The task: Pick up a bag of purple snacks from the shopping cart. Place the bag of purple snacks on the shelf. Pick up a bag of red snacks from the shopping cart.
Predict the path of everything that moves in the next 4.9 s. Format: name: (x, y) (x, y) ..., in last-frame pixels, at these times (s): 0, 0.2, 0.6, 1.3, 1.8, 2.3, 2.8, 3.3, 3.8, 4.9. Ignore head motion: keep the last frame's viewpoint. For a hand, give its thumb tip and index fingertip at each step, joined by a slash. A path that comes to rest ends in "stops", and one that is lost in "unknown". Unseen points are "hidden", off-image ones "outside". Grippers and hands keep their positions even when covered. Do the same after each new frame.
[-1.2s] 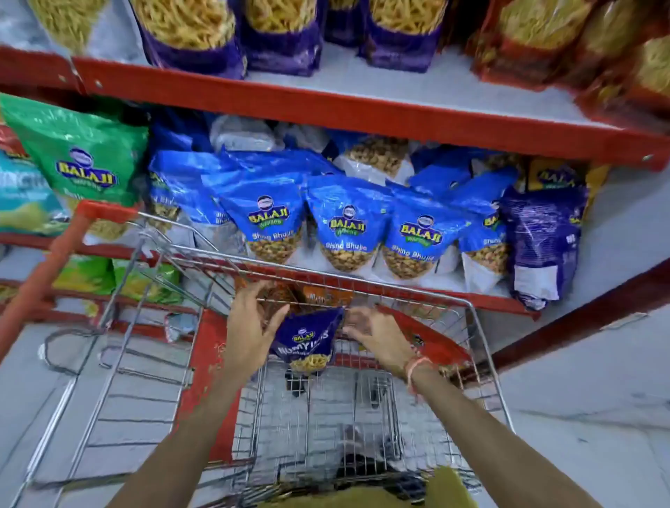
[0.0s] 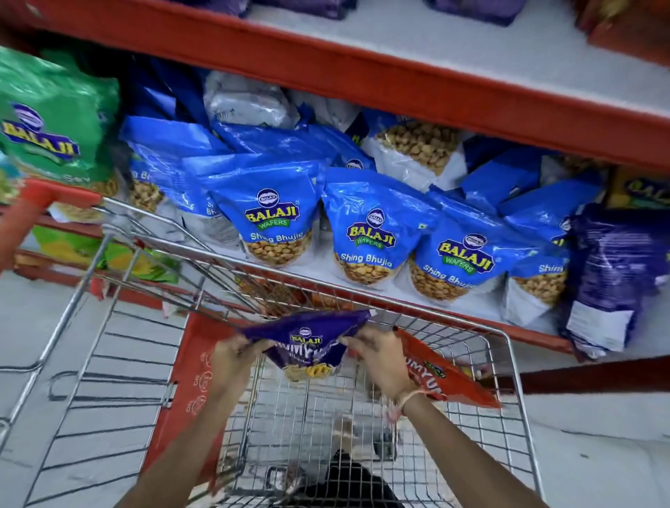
purple Numyums snack bag: (307, 345) (312, 323) (370, 202) outside outside outside outside stops
red Numyums snack bag: (438, 377) (438, 377) (438, 377) (438, 377) (438, 377) (438, 377) (438, 377) (438, 377) (434, 382) (471, 373)
left hand: (269, 345)/(269, 345) (265, 319)/(264, 321) (284, 151)/(275, 177) outside outside outside outside (392, 293)/(388, 278) (394, 373)/(381, 333) (427, 339)/(424, 328)
right hand: (345, 337)/(347, 346) (359, 321)/(353, 313) (465, 192)/(456, 175) outside outside outside outside (457, 328)/(462, 312) (451, 414)/(464, 390) (503, 373)/(507, 380)

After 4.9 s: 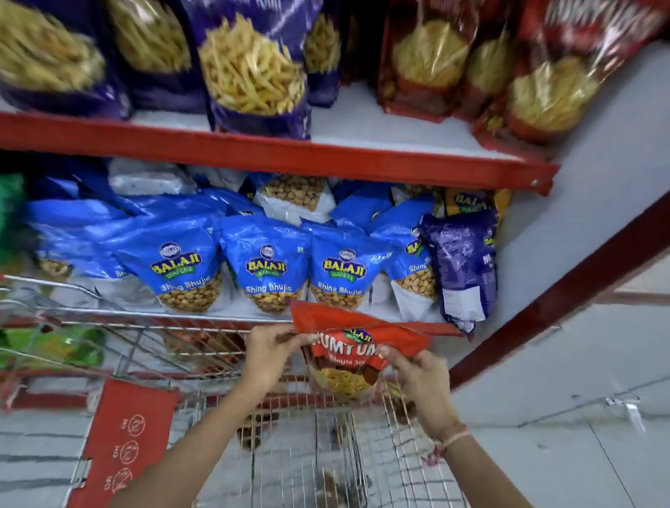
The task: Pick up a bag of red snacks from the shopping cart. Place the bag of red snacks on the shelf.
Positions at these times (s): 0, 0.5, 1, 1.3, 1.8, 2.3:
red Numyums snack bag: (349, 353) (416, 164) outside (445, 6) (433, 23) (444, 32)
left hand: (318, 338)/(315, 330) (353, 130)/(350, 131) outside outside (348, 15)/(346, 44) (354, 30)/(367, 59)
right hand: (379, 349)/(383, 355) (474, 156)/(458, 153) outside outside (521, 24)/(470, 42) (531, 45)/(468, 70)

